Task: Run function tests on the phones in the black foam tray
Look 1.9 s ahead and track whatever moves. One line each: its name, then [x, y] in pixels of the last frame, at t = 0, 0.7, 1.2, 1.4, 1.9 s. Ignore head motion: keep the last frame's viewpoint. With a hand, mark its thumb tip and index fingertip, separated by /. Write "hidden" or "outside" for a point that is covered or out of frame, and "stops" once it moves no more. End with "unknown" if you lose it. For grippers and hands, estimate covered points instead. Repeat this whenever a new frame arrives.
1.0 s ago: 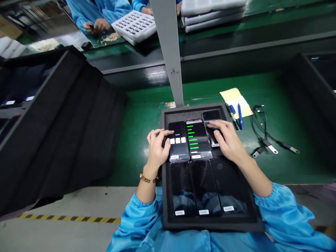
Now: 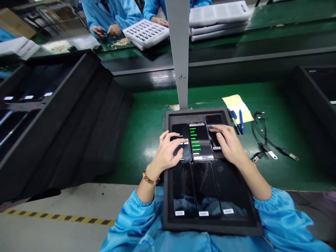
right hand: [218, 135]/[211, 126] [188, 147]/[180, 140] [213, 141]/[203, 146] [221, 134]/[210, 134] [212, 142]/[203, 141]

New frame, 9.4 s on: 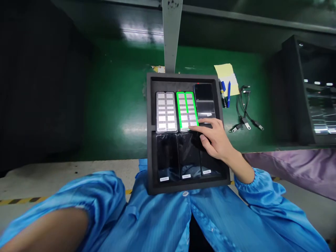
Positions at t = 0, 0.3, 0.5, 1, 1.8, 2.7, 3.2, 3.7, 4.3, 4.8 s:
blue pen: [229, 94] [229, 94] [229, 94] [229, 94] [229, 94] [229, 94] [229, 94] [229, 88] [226, 129] [212, 129]
right hand: [202, 136]/[190, 129] [194, 128]/[182, 122] [206, 123]/[196, 118] [201, 117]/[191, 110] [199, 109]/[189, 103] [190, 120]/[179, 113] [210, 136]/[199, 130] [229, 91]/[230, 85] [211, 114]/[210, 117] [193, 123]/[205, 133]

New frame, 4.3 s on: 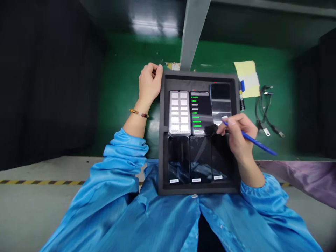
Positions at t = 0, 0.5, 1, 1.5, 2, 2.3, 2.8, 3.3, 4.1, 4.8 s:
blue pen: [250, 139] [233, 136] [231, 137] [233, 137] [207, 139] [203, 137] [205, 137] [215, 134] [238, 120] [252, 110]
left hand: [164, 63]/[159, 75] [160, 67]/[158, 75] [160, 67]/[158, 75] [160, 66]/[158, 75] [161, 68]/[160, 76] [162, 68]/[161, 77] [162, 69]/[161, 77] [164, 66]/[161, 75] [173, 88]/[171, 91] [167, 80]/[171, 83]
right hand: [232, 120]/[230, 122] [209, 127]/[221, 138] [207, 128]/[219, 139] [208, 126]/[221, 138] [187, 129]/[198, 137] [185, 129]/[195, 138] [186, 128]/[197, 138] [196, 121]/[207, 131] [240, 104]/[237, 93] [179, 100]/[165, 92]

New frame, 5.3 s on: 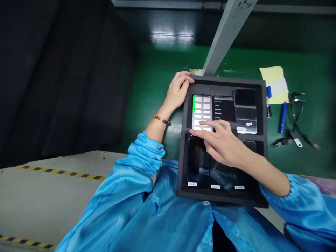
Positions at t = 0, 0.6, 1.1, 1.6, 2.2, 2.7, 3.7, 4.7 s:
right hand: [207, 142]/[190, 132] [220, 148]/[205, 133] [226, 142]/[213, 129] [220, 114]/[209, 100] [205, 102]/[195, 93] [216, 128]/[201, 117] [213, 129]/[198, 118] [220, 118]/[205, 109]

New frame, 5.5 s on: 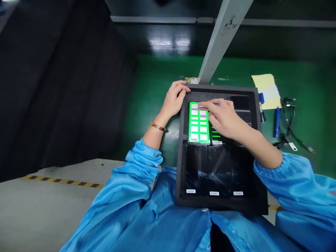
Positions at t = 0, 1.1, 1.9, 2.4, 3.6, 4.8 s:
left hand: [185, 89]/[189, 92] [185, 90]/[189, 92] [186, 90]/[189, 92] [198, 101]/[193, 98] [200, 111]/[195, 102] [200, 115]/[196, 101]
right hand: [210, 114]/[196, 106] [218, 109]/[206, 100] [220, 121]/[207, 112] unknown

